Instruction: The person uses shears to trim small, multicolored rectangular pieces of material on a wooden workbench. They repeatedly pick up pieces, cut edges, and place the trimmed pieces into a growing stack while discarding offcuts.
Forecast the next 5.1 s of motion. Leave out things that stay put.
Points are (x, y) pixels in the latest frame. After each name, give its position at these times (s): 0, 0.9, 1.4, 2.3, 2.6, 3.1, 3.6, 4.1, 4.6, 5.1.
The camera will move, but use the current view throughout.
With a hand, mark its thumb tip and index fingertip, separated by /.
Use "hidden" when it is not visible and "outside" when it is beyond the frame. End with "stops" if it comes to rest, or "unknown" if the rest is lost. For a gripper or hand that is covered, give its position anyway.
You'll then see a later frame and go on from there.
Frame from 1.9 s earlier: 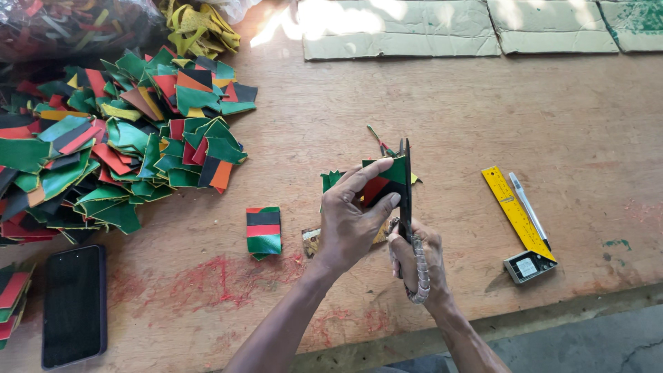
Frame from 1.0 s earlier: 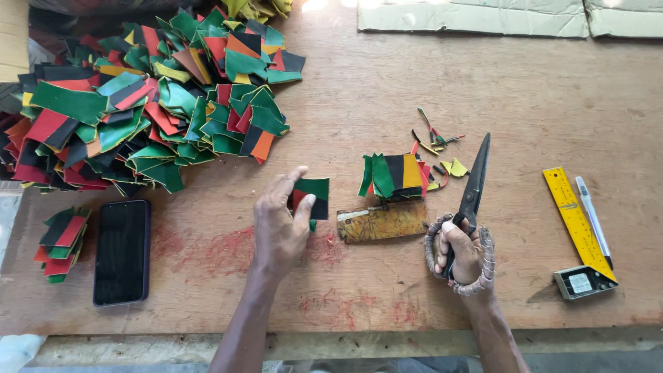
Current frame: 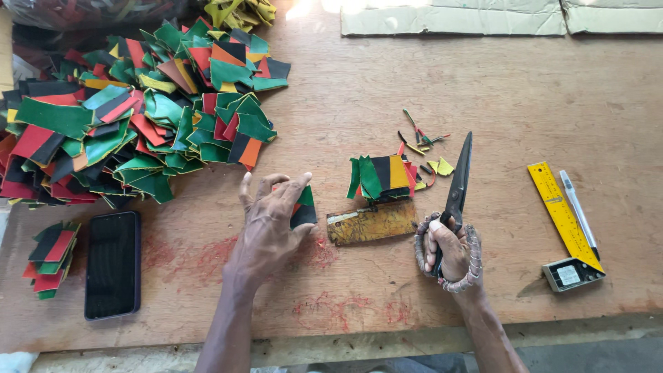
large shears with wrapped handles: (453, 212) (455, 210) (455, 211) (458, 210) (456, 211) (456, 211) (451, 214) (429, 226) (413, 211) (411, 211)
green, red and black piece with triangular pattern: (304, 208) (380, 226) (386, 222) (295, 207) (283, 205) stops
yellow, black and green striped piece: (382, 174) (382, 174) (382, 174) (382, 174) (382, 174) (382, 174) (379, 173) (379, 140) (387, 142) (384, 142)
left hand: (315, 232)/(309, 171) (379, 253)/(375, 204) (387, 250)/(372, 189) (297, 241)/(316, 190) (303, 236)/(322, 196) (373, 189)/(382, 156) (376, 176)/(379, 161) (383, 155)/(383, 130) (398, 163)/(393, 130) (396, 162)/(391, 129)
right hand: (435, 223)/(433, 236) (437, 221)/(438, 233) (436, 221)/(437, 235) (440, 222)/(439, 236) (437, 222)/(434, 233) (436, 221)/(436, 235) (432, 225)/(429, 232) (410, 253)/(412, 251) (396, 240)/(399, 241) (394, 237)/(399, 240)

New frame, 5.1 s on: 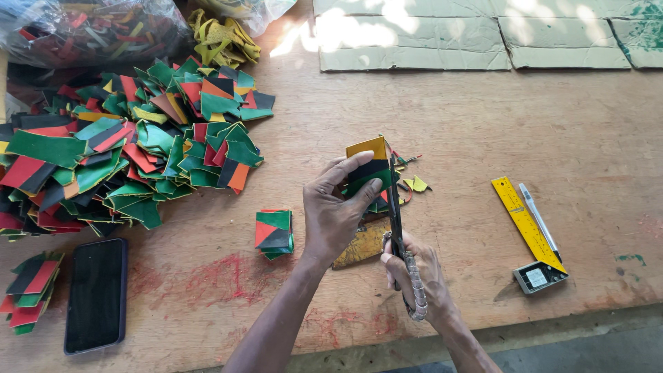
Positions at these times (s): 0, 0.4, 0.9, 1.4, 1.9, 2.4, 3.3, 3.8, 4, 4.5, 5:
large shears with wrapped handles: (396, 228) (397, 228) (400, 227) (399, 226) (397, 224) (402, 221) (411, 221) (404, 218) (400, 217) (402, 226) (398, 225)
yellow, black and green striped piece: (368, 166) (369, 166) (373, 163) (373, 164) (372, 170) (380, 173) (393, 187) (382, 196) (378, 185) (369, 164) (372, 162)
left hand: (380, 183)/(373, 153) (382, 183)/(374, 153) (385, 182)/(378, 152) (385, 183)/(378, 154) (386, 186)/(379, 155) (394, 194)/(388, 161) (407, 206)/(403, 173) (374, 189)/(367, 181) (364, 183)/(355, 180) (378, 174)/(372, 150) (381, 176)/(370, 145)
right hand: (383, 254)/(387, 257) (383, 253)/(386, 258) (389, 250)/(389, 257) (389, 250)/(387, 257) (382, 251)/(387, 258) (389, 240)/(390, 247) (395, 234)/(395, 248) (391, 233)/(397, 246) (389, 235)/(393, 246) (386, 247)/(390, 252) (384, 250)/(385, 250)

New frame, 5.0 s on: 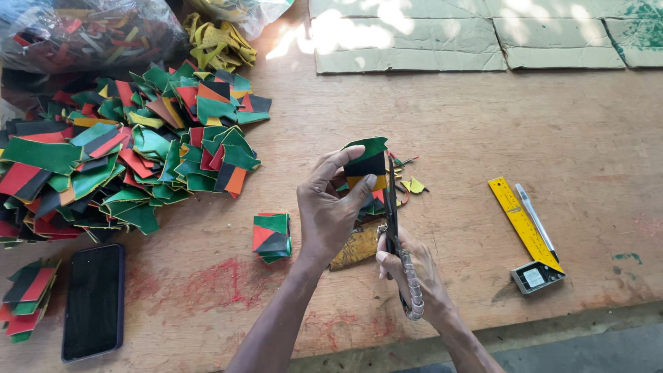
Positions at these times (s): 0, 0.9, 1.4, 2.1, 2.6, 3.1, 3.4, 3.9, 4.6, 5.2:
large shears with wrapped handles: (393, 228) (393, 228) (394, 226) (397, 221) (396, 221) (399, 225) (399, 225) (399, 225) (413, 213) (427, 220)
yellow, black and green striped piece: (366, 166) (370, 167) (371, 167) (377, 174) (378, 175) (381, 176) (381, 177) (380, 178) (393, 178) (270, 230)
left hand: (375, 180)/(364, 148) (377, 180)/(367, 149) (378, 181)/(367, 151) (384, 189)/(376, 156) (386, 191)/(377, 160) (389, 192)/(379, 159) (389, 193)/(380, 160) (388, 193)/(380, 160) (397, 194)/(395, 167) (266, 227)/(260, 205)
right hand: (379, 253)/(381, 253) (381, 248)/(384, 258) (383, 249)/(385, 259) (383, 239)/(384, 246) (381, 239)/(385, 249) (384, 244)/(384, 250) (384, 244)/(385, 249) (385, 239)/(385, 253) (402, 229)/(403, 246) (416, 235)/(416, 248)

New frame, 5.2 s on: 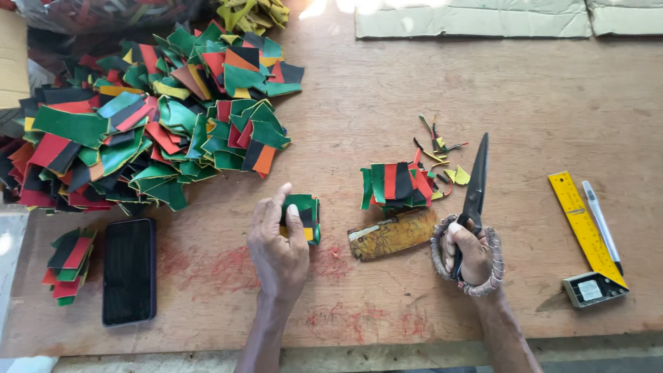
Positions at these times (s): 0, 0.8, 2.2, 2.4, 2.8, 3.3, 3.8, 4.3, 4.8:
large shears with wrapped handles: (471, 212) (475, 218) (464, 235) (463, 241) (445, 240) (435, 226) stops
black, red and green striped piece: (390, 182) (390, 182) (382, 167) (384, 163) (398, 159) (419, 160) stops
left hand: (295, 209)/(289, 185) (368, 213)/(343, 176) (380, 176)/(378, 152) (392, 177)/(393, 146) (421, 179)/(407, 142) (436, 180)/(427, 138) stops
right hand: (455, 227)/(454, 242) (456, 231)/(453, 244) (436, 249)/(438, 260) (445, 258)/(448, 263) (430, 266)/(424, 266) (418, 251)/(419, 248) (417, 245)/(420, 248) stops

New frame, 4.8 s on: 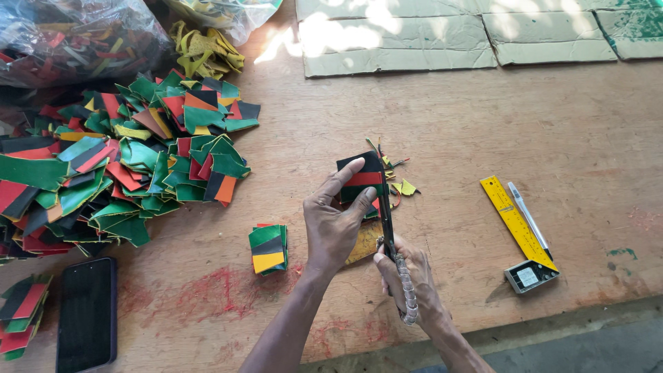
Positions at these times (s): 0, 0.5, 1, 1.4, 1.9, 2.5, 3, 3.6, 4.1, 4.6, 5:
large shears with wrapped handles: (387, 233) (387, 233) (386, 234) (383, 232) (388, 224) (388, 227) (395, 222) (400, 225) (383, 236) stops
black, red and green striped piece: (360, 178) (357, 179) (355, 181) (351, 179) (361, 186) (364, 188) (372, 193) (367, 192) (353, 178) stops
left hand: (375, 191)/(364, 160) (373, 192)/(361, 160) (373, 194)/(359, 162) (370, 193)/(355, 159) (377, 204)/(365, 168) (380, 205)/(368, 170) (388, 211)/(377, 174) (361, 194)/(344, 188) (364, 185)/(355, 163) stops
right hand: (376, 254)/(379, 259) (376, 255)/(377, 263) (375, 256)/(375, 265) (371, 255)/(375, 264) (374, 242)/(377, 250) (377, 244)/(377, 257) (382, 238)/(385, 248) (383, 242)/(390, 255) (372, 262)/(375, 264) (371, 256)/(375, 259) (369, 255)/(375, 258)

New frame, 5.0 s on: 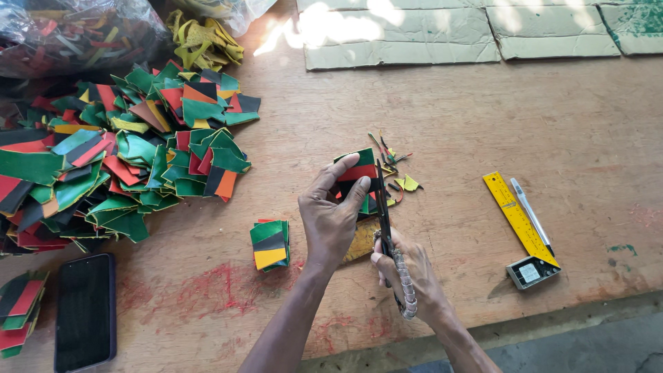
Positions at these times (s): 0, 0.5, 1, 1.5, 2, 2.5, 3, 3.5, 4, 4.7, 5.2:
large shears with wrapped handles: (385, 228) (384, 228) (386, 230) (386, 230) (390, 223) (389, 222) (391, 215) (422, 223) (432, 222) (414, 223) (412, 222)
black, red and green striped piece: (356, 173) (355, 172) (356, 174) (358, 176) (365, 180) (367, 183) (369, 181) (357, 236) (348, 249) (359, 253) (357, 255)
left hand: (369, 180)/(359, 154) (368, 181)/(358, 154) (369, 182)/(359, 155) (368, 183)/(360, 157) (377, 190)/(368, 163) (379, 191)/(371, 164) (382, 192)/(375, 165) (359, 242)/(352, 214) (352, 276)/(340, 228) (368, 283)/(347, 222) (361, 280)/(345, 222)
right hand: (373, 252)/(378, 255) (372, 253)/(377, 254) (377, 253)/(377, 259) (375, 251)/(378, 264) (376, 242)/(379, 249) (376, 240)/(378, 252) (380, 232)/(382, 247) (408, 235)/(405, 241) (411, 231)/(410, 242) (395, 237)/(398, 245) (395, 236)/(398, 245)

